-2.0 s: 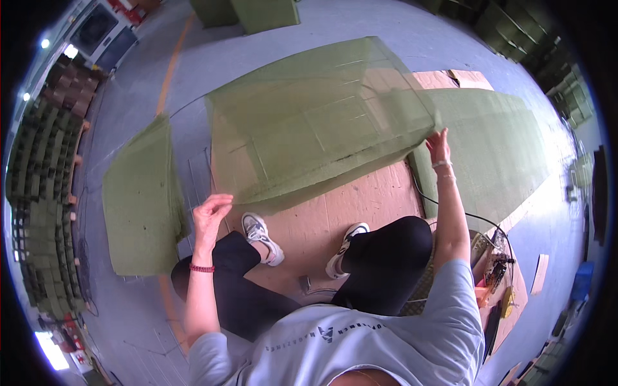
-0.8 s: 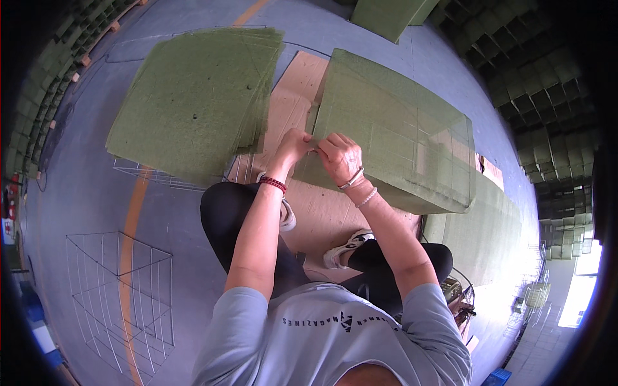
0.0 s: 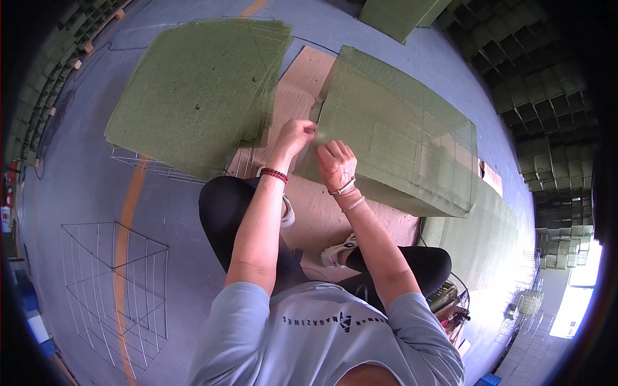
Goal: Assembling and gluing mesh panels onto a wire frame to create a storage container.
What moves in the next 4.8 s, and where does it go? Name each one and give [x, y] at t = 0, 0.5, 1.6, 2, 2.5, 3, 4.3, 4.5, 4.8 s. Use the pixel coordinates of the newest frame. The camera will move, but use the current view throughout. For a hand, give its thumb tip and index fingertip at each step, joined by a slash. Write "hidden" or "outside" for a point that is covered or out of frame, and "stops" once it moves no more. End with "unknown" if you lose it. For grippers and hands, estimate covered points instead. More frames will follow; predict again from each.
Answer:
left hand: [313, 129]/[312, 131] [313, 145]/[310, 151] [307, 138]/[310, 137] [302, 139]/[311, 138] [313, 140]/[318, 138] [309, 121]/[309, 131] [304, 152]/[299, 143] stops
right hand: [320, 155]/[322, 155] [315, 165]/[321, 167] [317, 152]/[314, 159] [313, 154]/[313, 161] [311, 156]/[311, 167] [308, 157]/[306, 162] [307, 156]/[307, 155] [306, 157]/[307, 154] [304, 157]/[304, 159]

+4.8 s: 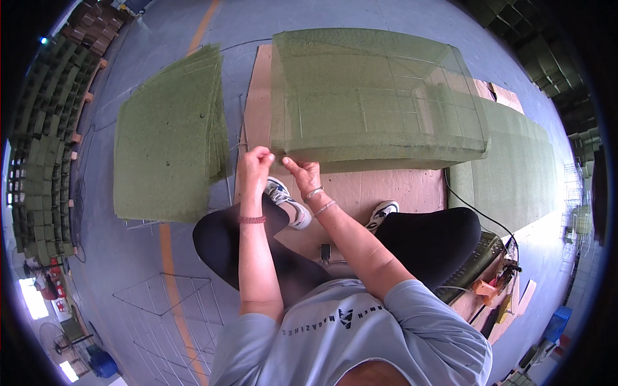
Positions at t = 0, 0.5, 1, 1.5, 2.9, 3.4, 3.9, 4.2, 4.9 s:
left hand: [275, 156]/[269, 152] [305, 166]/[300, 116] [296, 174]/[300, 125] [302, 174]/[301, 124] [315, 172]/[315, 125] unknown
right hand: [282, 162]/[284, 163] [283, 165]/[286, 172] [279, 164]/[282, 168] [294, 161]/[296, 173] [311, 156]/[312, 171] [307, 158]/[306, 162] [313, 163]/[314, 174] [321, 160]/[322, 173] [319, 154]/[318, 158]

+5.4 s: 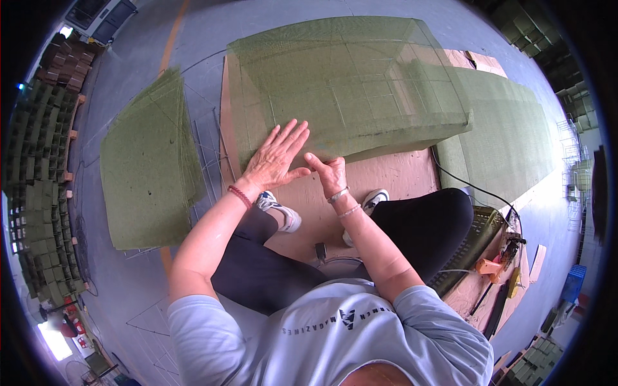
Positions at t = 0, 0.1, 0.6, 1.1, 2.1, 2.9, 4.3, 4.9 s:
right hand: [306, 156]/[307, 161] [306, 156]/[307, 163] [305, 156]/[306, 158] [305, 155]/[305, 154] [312, 154]/[311, 157] [309, 152]/[305, 153] [326, 155]/[327, 164] [326, 151]/[329, 164]

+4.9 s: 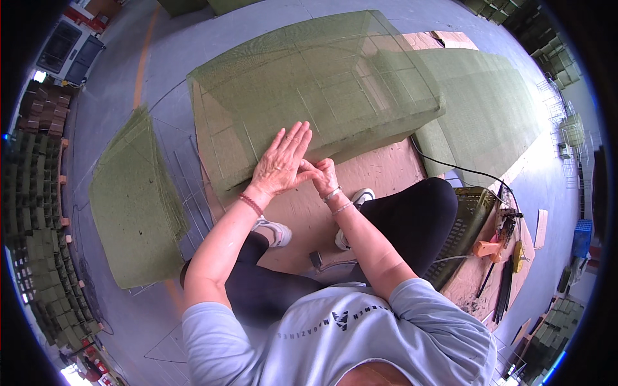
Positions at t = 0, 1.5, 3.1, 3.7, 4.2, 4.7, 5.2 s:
right hand: [301, 163]/[306, 174] [306, 160]/[304, 166] [319, 152]/[316, 156] [326, 147]/[323, 150] [331, 148]/[328, 152] [350, 124]/[351, 132] [310, 133]/[308, 103]

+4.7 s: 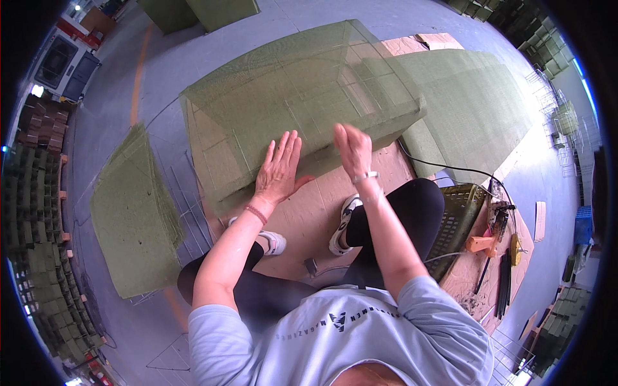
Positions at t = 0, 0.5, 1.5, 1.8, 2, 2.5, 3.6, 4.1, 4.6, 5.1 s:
wire frame covered in green mesh: [301, 109] [300, 110] [297, 113] [296, 112] [297, 113] [298, 110] [290, 112] [289, 112] [285, 110] [282, 109]
left hand: [313, 179]/[297, 137] [316, 177]/[294, 138] [309, 166]/[309, 162] [310, 163]/[311, 161] [310, 166]/[312, 166] [300, 170]/[292, 159] [284, 175]/[288, 168] [283, 179]/[279, 168] [266, 180]/[272, 173] [266, 182]/[265, 171]
right hand: [332, 130]/[335, 138] [295, 142]/[292, 114] [298, 162]/[285, 124] [302, 166]/[288, 125] [280, 181]/[267, 137] [279, 173]/[278, 131] [277, 176]/[270, 139] [263, 182]/[255, 146] [265, 179]/[258, 148] [249, 183]/[241, 146]

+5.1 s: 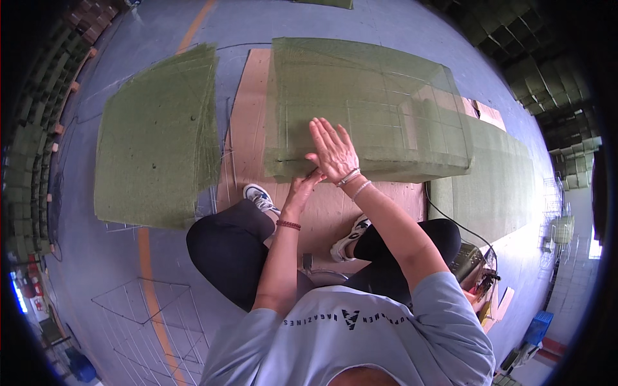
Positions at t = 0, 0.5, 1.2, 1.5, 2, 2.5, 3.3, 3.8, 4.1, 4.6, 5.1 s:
wire frame covered in green mesh: [367, 109] [364, 108] [368, 113] [376, 117] [375, 116] [379, 117] [378, 115] [380, 117] [375, 115] [374, 104] [376, 115]
left hand: [317, 166]/[317, 155] [293, 165]/[298, 164] [288, 171]/[292, 179] [298, 137]/[290, 119] [315, 162]/[317, 126] [312, 164]/[318, 132] [346, 164]/[350, 130] [340, 164]/[346, 133] [343, 169]/[345, 139] [340, 161]/[341, 134] [328, 169]/[333, 138]
right hand: [304, 159]/[314, 121] [304, 164]/[312, 129] [270, 164]/[277, 127] [278, 166]/[279, 136] [341, 164]/[344, 130] [335, 165]/[349, 138] [358, 159]/[380, 136] [350, 148]/[366, 126] [346, 162]/[360, 134] [337, 160]/[347, 133] [341, 161]/[351, 138]

